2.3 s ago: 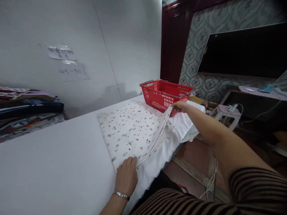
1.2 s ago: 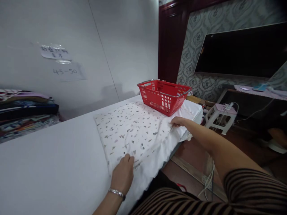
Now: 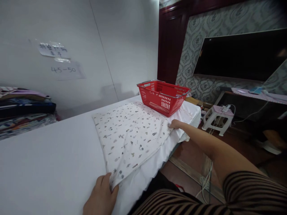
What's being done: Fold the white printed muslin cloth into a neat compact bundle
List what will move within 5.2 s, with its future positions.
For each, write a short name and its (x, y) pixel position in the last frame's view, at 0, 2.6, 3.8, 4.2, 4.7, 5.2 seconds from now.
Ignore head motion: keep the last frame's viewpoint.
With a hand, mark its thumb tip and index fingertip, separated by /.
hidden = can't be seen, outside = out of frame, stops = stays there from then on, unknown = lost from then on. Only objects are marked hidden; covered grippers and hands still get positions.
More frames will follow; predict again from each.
white printed muslin cloth: (129, 131) (79, 134) (90, 156) (90, 154) (87, 155) (90, 154)
left hand: (113, 182)/(112, 175) (14, 193)/(22, 185) outside outside outside (94, 195)/(97, 191)
right hand: (170, 129)/(171, 128) (126, 122)/(127, 122) (143, 147)/(142, 149) (144, 149)/(143, 149) (135, 161)/(130, 161) (115, 173)/(115, 175)

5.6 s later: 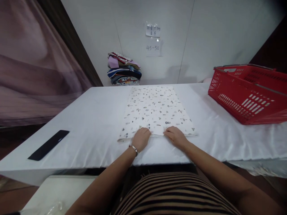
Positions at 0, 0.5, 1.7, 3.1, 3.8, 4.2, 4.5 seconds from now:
left hand: (150, 134)/(151, 135) (151, 137)/(151, 135) (147, 132)/(150, 132) (136, 134)/(140, 132) (132, 130)/(138, 127) (135, 131)/(139, 130) (138, 132)/(142, 129)
right hand: (167, 134)/(163, 134) (167, 136)/(164, 135) (168, 133)/(165, 134) (186, 131)/(184, 131) (187, 126)/(184, 126) (189, 131)/(186, 131) (191, 133)/(186, 130)

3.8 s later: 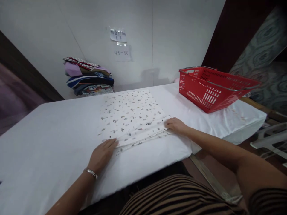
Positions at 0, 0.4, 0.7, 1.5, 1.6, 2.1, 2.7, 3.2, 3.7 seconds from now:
white printed muslin cloth: (131, 115) (132, 115) (132, 117) (132, 117) (132, 118) (131, 119) (131, 120) (133, 121) (132, 124)
left hand: (111, 148)/(118, 142) (114, 149)/(120, 145) (118, 148)/(123, 143) (134, 143)/(136, 141) (134, 143)/(137, 141) (135, 144)/(137, 141) (130, 147)/(136, 141) (135, 152)/(140, 149) (133, 153)/(139, 149)
right hand: (168, 127)/(166, 127) (171, 131)/(168, 132) (172, 132)/(168, 132) (161, 134)/(160, 136) (161, 135)/(160, 136) (164, 138)/(160, 136) (170, 133)/(164, 132) (176, 136)/(172, 138) (169, 133)/(163, 132)

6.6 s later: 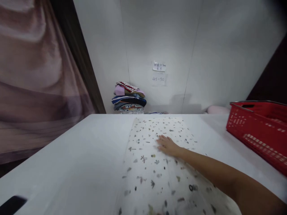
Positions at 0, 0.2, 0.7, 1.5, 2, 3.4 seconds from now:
white printed muslin cloth: (161, 164) (161, 164) (161, 164) (166, 164) stops
right hand: (159, 147)/(157, 141) (188, 160)/(184, 150) (242, 205)/(227, 186) outside/(241, 200) (243, 207)/outside (240, 202)/(246, 202)

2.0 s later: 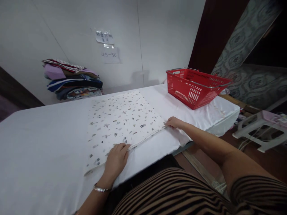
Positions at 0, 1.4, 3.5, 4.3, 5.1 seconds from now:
left hand: (126, 151)/(130, 146) (107, 160)/(108, 159) (105, 162)/(108, 159) (101, 165)/(103, 161) (102, 164)/(106, 160)

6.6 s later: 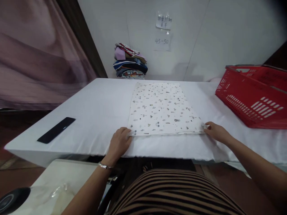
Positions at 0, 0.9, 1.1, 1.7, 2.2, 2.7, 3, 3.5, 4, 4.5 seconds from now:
left hand: (130, 136)/(131, 133) (162, 132)/(162, 133) (161, 131)/(161, 133) (167, 135)/(166, 131) (165, 129)/(164, 131) (168, 131)/(171, 130) stops
right hand: (204, 129)/(204, 126) (192, 131)/(189, 132) (194, 131)/(190, 131) (191, 133)/(188, 131) (189, 128)/(187, 129) (188, 131)/(185, 131) (194, 131)/(190, 129) (202, 131)/(195, 128) stops

